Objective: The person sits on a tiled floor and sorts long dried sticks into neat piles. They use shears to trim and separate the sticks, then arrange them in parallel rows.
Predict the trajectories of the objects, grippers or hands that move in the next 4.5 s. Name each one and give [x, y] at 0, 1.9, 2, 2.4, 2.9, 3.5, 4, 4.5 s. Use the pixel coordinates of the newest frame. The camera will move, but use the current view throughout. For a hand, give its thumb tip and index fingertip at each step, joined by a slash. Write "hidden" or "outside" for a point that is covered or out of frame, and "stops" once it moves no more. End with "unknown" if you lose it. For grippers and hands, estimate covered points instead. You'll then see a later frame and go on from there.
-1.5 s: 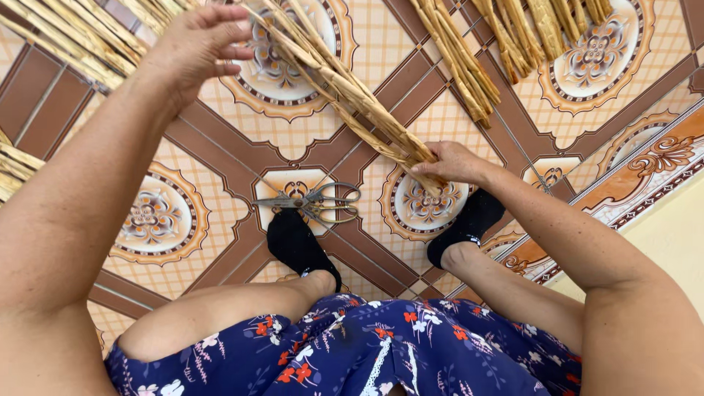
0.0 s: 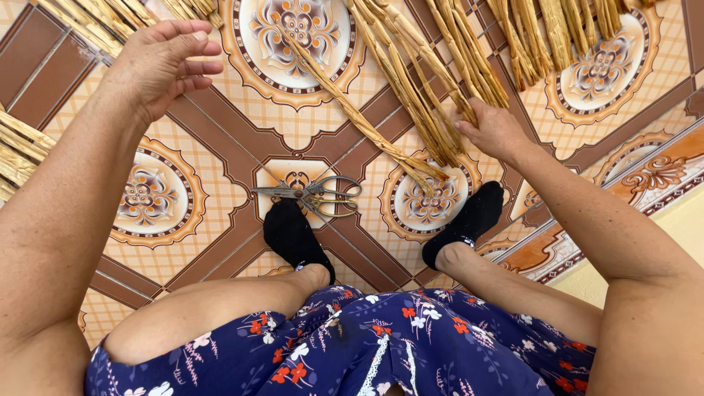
metal shears: [308, 194] [308, 194] [308, 194] [306, 187] [305, 185] [299, 183] [239, 217] [210, 236]
bundle of long golden dried sticks: [405, 72] [391, 40] stops
bundle of tan and brown dried sticks: [20, 152] [20, 152] [17, 146] [3, 145] outside [15, 99] [51, 67] [172, 46]
left hand: [202, 36]/[206, 28] outside outside [8, 117]/outside outside outside outside [234, 62]/[228, 44]
right hand: [457, 124]/[465, 117] [330, 195]/[320, 168] [331, 197]/[321, 171] [330, 194]/[320, 174] [328, 191]/[320, 171] [321, 190]/[312, 172] [244, 213]/[242, 202] [228, 162]/[238, 76]

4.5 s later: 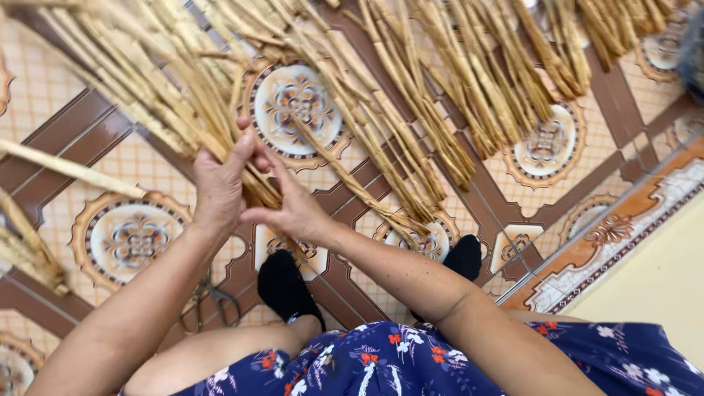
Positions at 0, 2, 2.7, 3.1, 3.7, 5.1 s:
bundle of tan and brown dried sticks: [209, 126] [243, 171] [250, 165] [246, 128] [253, 143] [274, 186]
single thin dried stick: hidden [268, 162] [312, 117] hidden hidden [266, 111]
right hand: [238, 217]/[252, 148] [285, 197]/[277, 194] [310, 155]/[305, 144] [269, 165]/[264, 132] [269, 186]/[268, 175] [293, 169]/[278, 166]

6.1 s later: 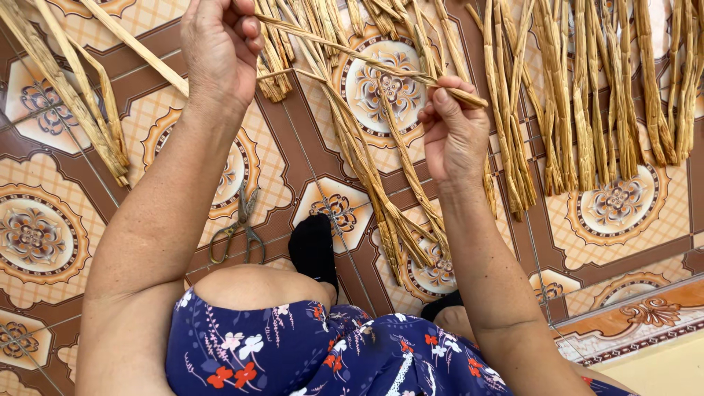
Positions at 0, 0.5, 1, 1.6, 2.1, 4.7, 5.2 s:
single thin dried stick: [363, 57] outside [391, 46] [396, 132] [396, 132] hidden hidden
bunch of thick pale dried sticks: [77, 93] [77, 93] [77, 93] [77, 93] [113, 87] [346, 132] [357, 144]
left hand: outside outside [361, 42]/[368, 30] [165, 70]/[119, 40] [155, 106]/[151, 114] [319, 34]/[320, 37] [331, 54]/[335, 53]
right hand: [440, 94]/[446, 84] [329, 183]/[323, 144] [402, 155]/[387, 159] [388, 196]/[384, 176] [360, 190]/[353, 172] [397, 280]/[415, 275] [397, 288]/[412, 282]

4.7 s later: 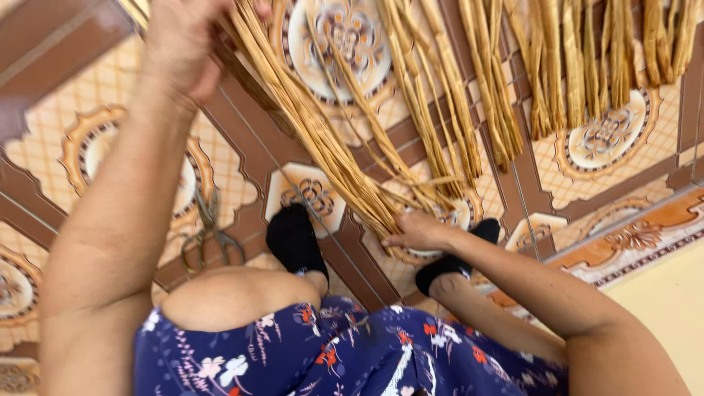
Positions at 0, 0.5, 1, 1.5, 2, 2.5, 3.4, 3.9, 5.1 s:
bundle of tan and brown dried sticks: [264, 99] [264, 99] [264, 99] [264, 99] [264, 99] [264, 99] [330, 148] [332, 159] [314, 141]
bunch of thick pale dried sticks: [297, 110] [312, 120] [330, 119] [349, 137] [364, 146] [397, 133] [360, 106] [365, 126] [386, 126]
left hand: outside [256, 7]/[261, 5] outside [360, 133]/[357, 127] [352, 150]/[365, 121] [368, 100]/[381, 88] [311, 137]/[315, 142] [305, 136]/[327, 130] [339, 207]/[364, 193]
right hand: [385, 245]/[402, 235] [386, 253]/[400, 242] [406, 241]/[420, 233] [381, 232]/[393, 221] [382, 221]/[389, 214] [416, 200]/[421, 200] [413, 192]/[421, 185] [412, 182]/[418, 174] [377, 193]/[395, 171]

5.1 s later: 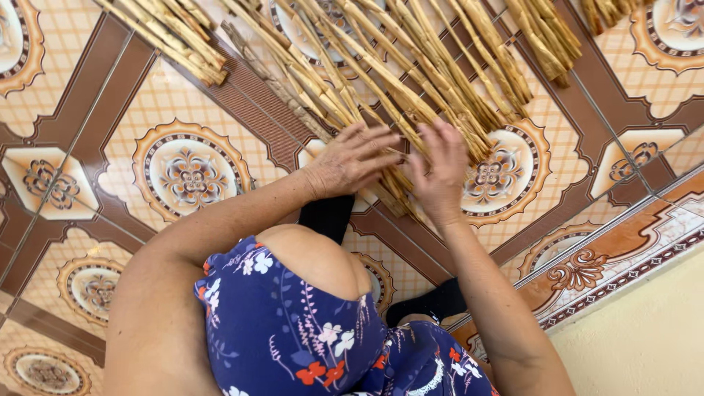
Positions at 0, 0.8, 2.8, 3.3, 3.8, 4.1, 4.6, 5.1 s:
bundle of tan and brown dried sticks: [324, 110] [335, 122] stops
left hand: [376, 179]/[398, 157] [359, 141]/[375, 128] outside unknown
right hand: [412, 154]/[425, 124] [476, 72]/[530, 32] [543, 104]/[565, 102] [532, 109]/[549, 111] [528, 102]/[550, 106] [538, 94]/[560, 96] [584, 108]/[615, 101] [551, 129]/[586, 119]

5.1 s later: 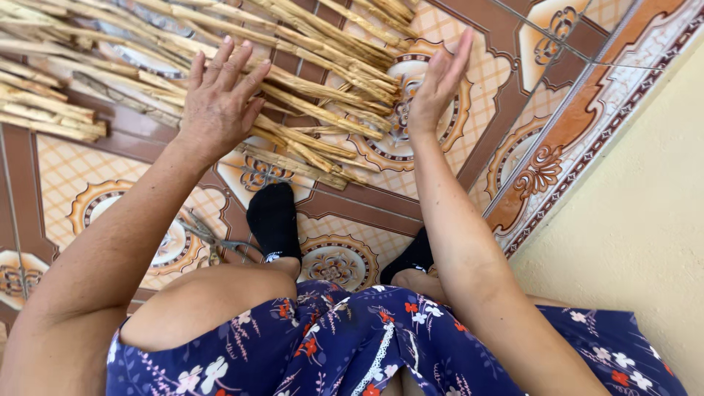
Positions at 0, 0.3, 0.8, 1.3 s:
left hand: [261, 103]/[266, 65] [250, 105]/[249, 62] [122, 228]/[84, 218] [239, 239]/[213, 230]
right hand: [444, 35]/[482, 8] [388, 44]/[429, 7] outside outside

